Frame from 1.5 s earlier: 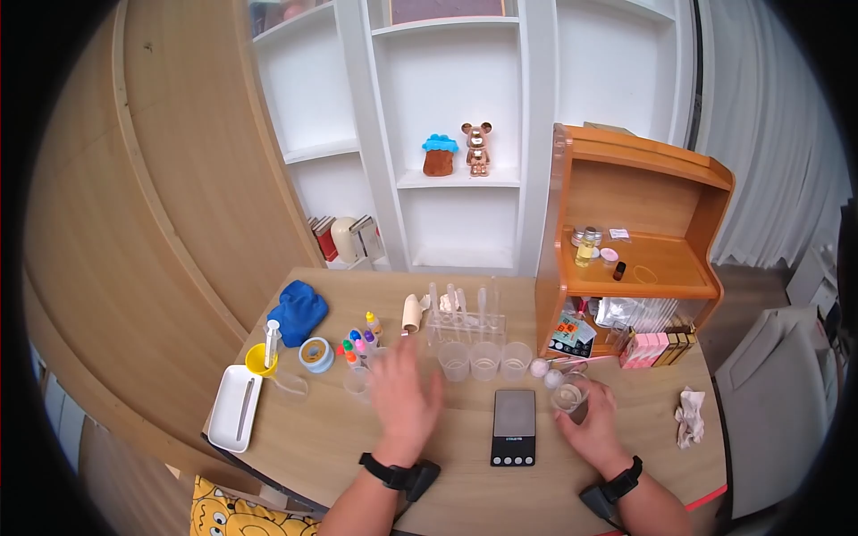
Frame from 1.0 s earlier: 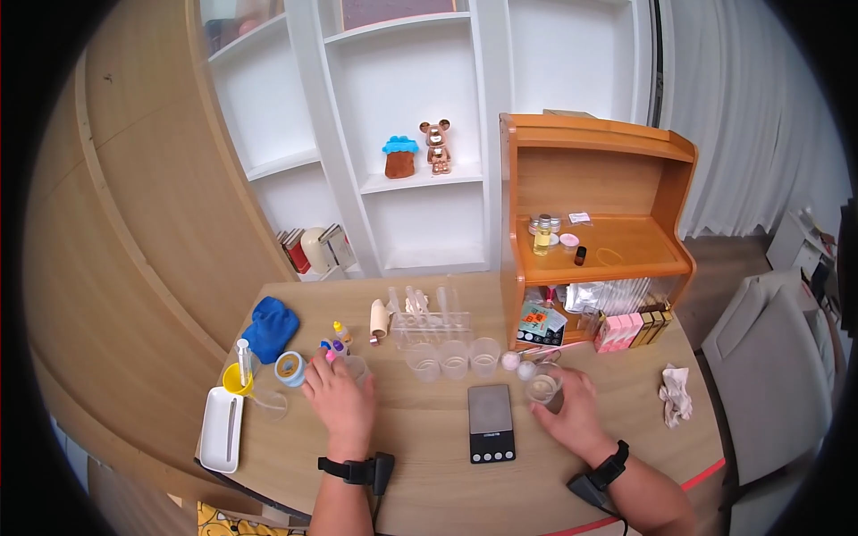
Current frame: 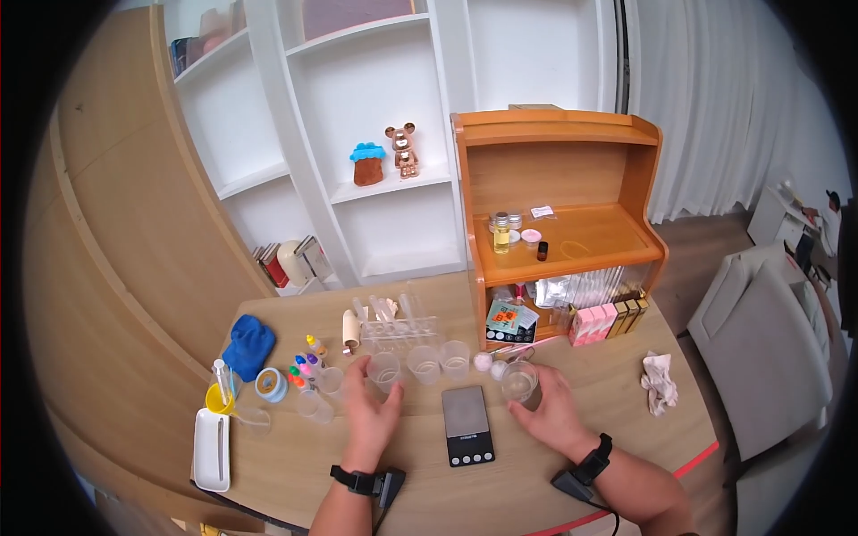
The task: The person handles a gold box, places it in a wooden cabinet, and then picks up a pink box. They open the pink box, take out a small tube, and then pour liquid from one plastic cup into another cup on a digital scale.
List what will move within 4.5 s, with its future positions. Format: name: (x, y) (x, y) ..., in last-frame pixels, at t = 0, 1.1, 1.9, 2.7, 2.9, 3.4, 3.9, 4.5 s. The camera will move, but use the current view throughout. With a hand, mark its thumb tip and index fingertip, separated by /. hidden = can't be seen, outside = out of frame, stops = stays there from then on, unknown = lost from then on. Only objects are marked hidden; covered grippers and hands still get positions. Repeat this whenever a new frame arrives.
clear glass beaker: (520, 383) (498, 387) (521, 381) (522, 381) (522, 378) (522, 381) (520, 381) (501, 387)
clear plastic cup: (385, 374) (462, 407) (389, 371) stops
clear plastic cup: (331, 383) (331, 383) (331, 383) (331, 383) (331, 383) (369, 386) (455, 405) (464, 409)
left hand: (401, 387)/(370, 359) (470, 426)/(450, 388) (400, 386)/(371, 357) (372, 386)/(332, 354) (350, 386)/(313, 356) (387, 398)/(351, 361) (465, 421)/(438, 380) (474, 427)/(453, 392)
right hand: (510, 404)/(524, 370) (505, 409)/(506, 368) (512, 401)/(525, 368) (513, 402)/(523, 369) (515, 402)/(526, 369) (512, 402)/(526, 368) (512, 401)/(527, 367) (503, 409)/(510, 369)

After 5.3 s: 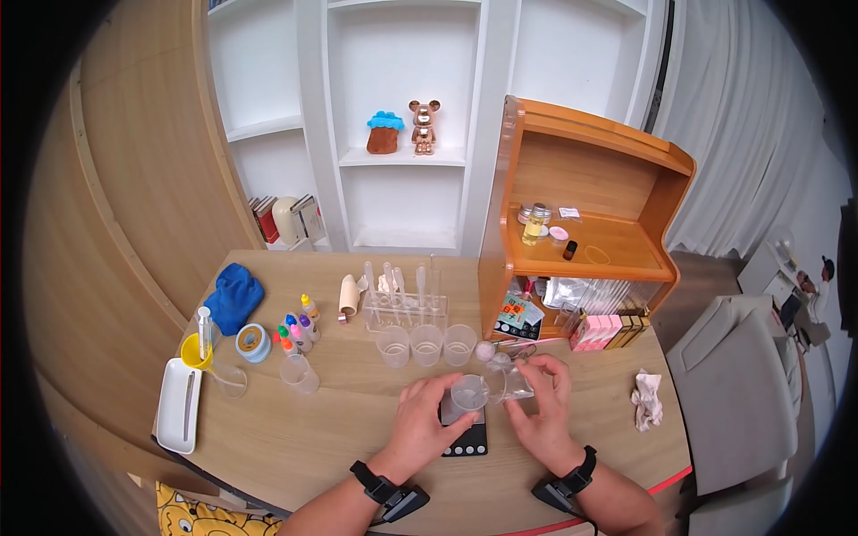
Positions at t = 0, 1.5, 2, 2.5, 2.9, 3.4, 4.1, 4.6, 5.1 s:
clear plastic cup: (466, 397) (356, 344) stops
clear plastic cup: (299, 374) (299, 374) (299, 374) (299, 374) (299, 370) (432, 387) (461, 396) stops
left hand: (473, 418)/(460, 378) (366, 359)/(340, 325) (371, 359)/(347, 324) (348, 359)/(319, 319) (313, 378)/(283, 354) (430, 402)/(426, 362) (476, 415)/(460, 369) stops

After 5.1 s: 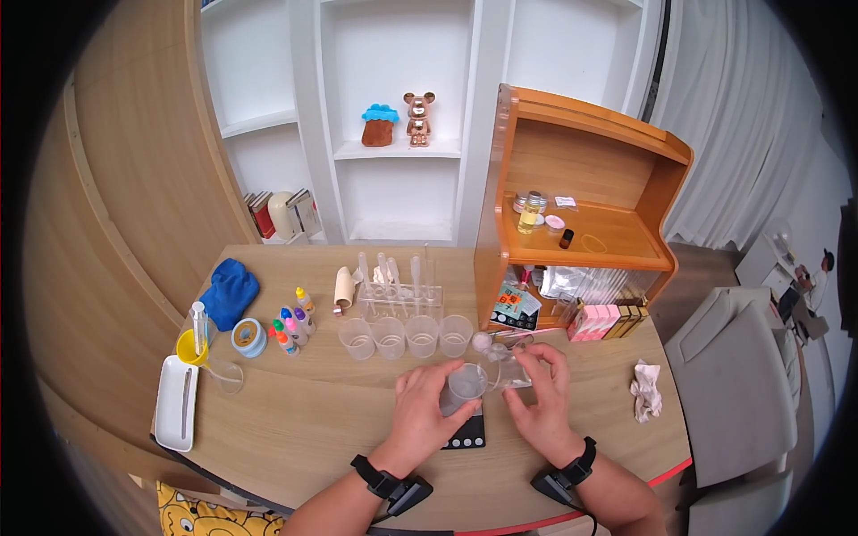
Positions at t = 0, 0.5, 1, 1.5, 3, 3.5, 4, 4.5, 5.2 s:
clear plastic cup: (464, 386) (465, 385) (463, 386) (314, 329) (327, 338) (333, 338) (327, 339) stops
crumpled white tissue: (646, 390) (646, 390) (646, 390) (646, 390) (646, 390) (646, 390) (646, 390) (619, 403) (442, 395)
left hand: (475, 405)/(459, 363) (475, 406)/(460, 365) (473, 405)/(459, 365) (336, 344)/(301, 309) (347, 356)/(313, 313) (343, 363)/(317, 312) (325, 362)/(298, 323) (404, 384)/(410, 371) (415, 395)/(416, 356)
right hand: (510, 391)/(517, 352) (509, 391)/(514, 354) (503, 388)/(523, 354) (510, 385)/(529, 354) (510, 388)/(533, 348) (508, 387)/(530, 348) (599, 379)/(603, 344) (620, 423)/(618, 404) (456, 411)/(449, 397)

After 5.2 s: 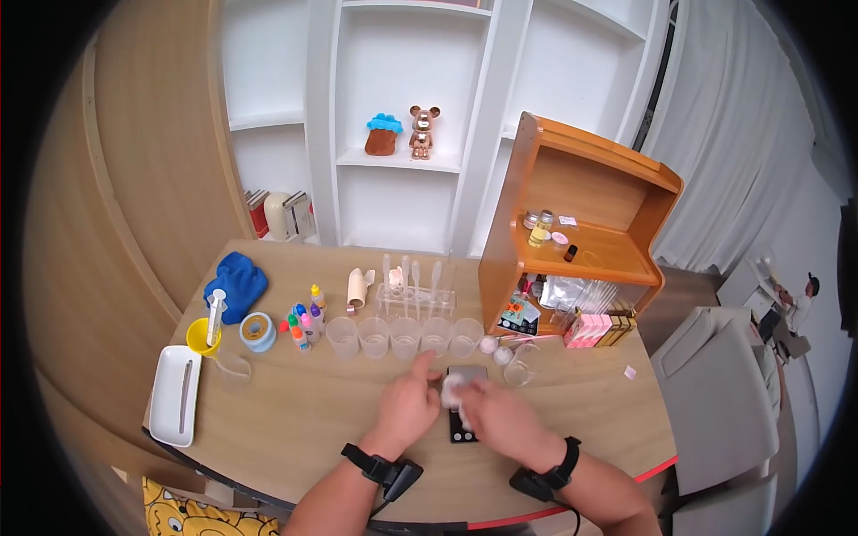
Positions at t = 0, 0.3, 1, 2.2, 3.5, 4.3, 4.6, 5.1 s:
clear plastic cup: (343, 338) (343, 338) (343, 338) (341, 337) (415, 353) (426, 381) (425, 379) (418, 366)
crumpled white tissue: (456, 391) (441, 399) (533, 421) (620, 389) stops
left hand: (428, 391)/(431, 355) (418, 383)/(421, 348) (415, 380)/(420, 352) (346, 355)/(319, 313) (425, 373)/(393, 322) (437, 395)/(423, 359) (437, 393)/(421, 363) (437, 385)/(413, 355)
right hand: (470, 405)/(464, 392) (459, 413)/(448, 404) (550, 430)/(537, 414) (537, 402)/(549, 352) (519, 392)/(533, 364) (521, 391)/(536, 359) (521, 391)/(538, 354) (579, 394)/(583, 365)

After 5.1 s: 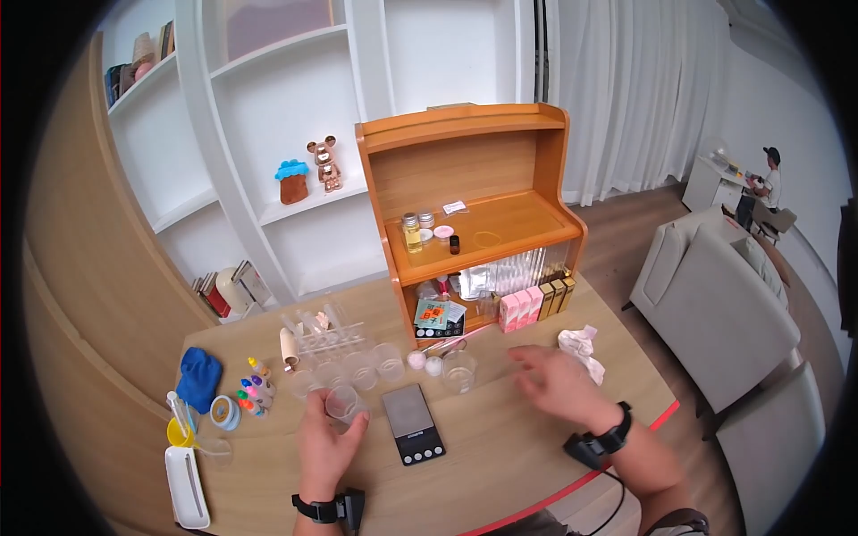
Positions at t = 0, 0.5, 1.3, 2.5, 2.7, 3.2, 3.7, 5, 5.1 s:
clear plastic cup: (345, 405) (354, 404) (389, 424) (284, 403) (285, 399) (283, 398) (283, 401) stops
crumpled white tissue: (582, 351) (548, 397) (428, 467) (575, 355) stops
left hand: (365, 418)/(335, 397) (376, 419)/(338, 392) (411, 441)/(375, 407) (297, 409)/(262, 391) (300, 408)/(264, 391) (301, 406)/(260, 386) stops
right hand: (518, 384)/(516, 352) (552, 397)/(550, 382) (409, 450)/(393, 446) (510, 371)/(496, 338) (499, 384)/(487, 343) (482, 396)/(479, 346) (462, 399)/(468, 351) (458, 399)/(459, 365) (459, 398)/(459, 365)

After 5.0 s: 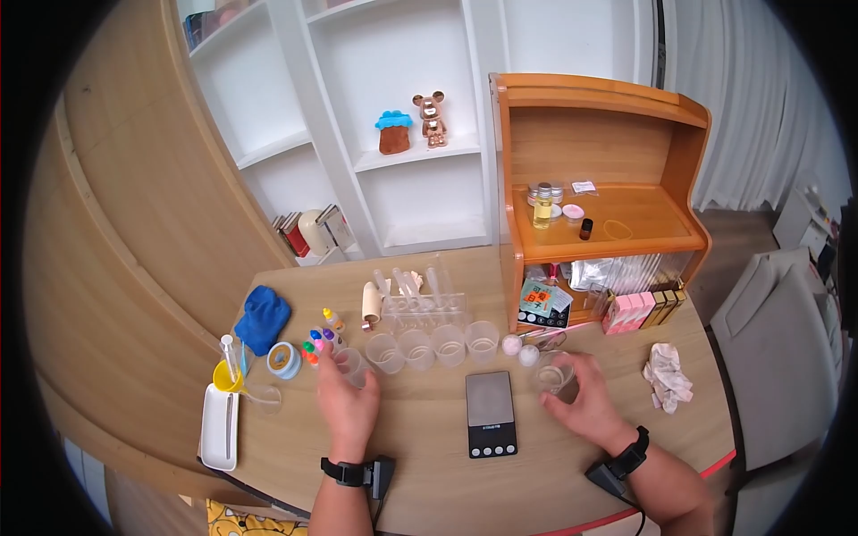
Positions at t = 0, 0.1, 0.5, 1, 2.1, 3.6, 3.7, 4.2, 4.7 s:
clear plastic cup: (386, 354) (386, 354) (386, 354) (386, 354) (386, 354) (382, 348) (382, 348) (370, 346) (369, 350)
clear plastic cup: (350, 366) (348, 366) (369, 371) (410, 396) (395, 375) hidden hidden hidden (384, 380)
left hand: (368, 373)/(327, 341) (367, 372)/(325, 340) (386, 380)/(346, 342) (422, 410)/(405, 364) (414, 390)/(383, 349) (427, 377)/(408, 360) (424, 375)/(406, 360) (411, 375)/(390, 351) (402, 391)/(348, 344)

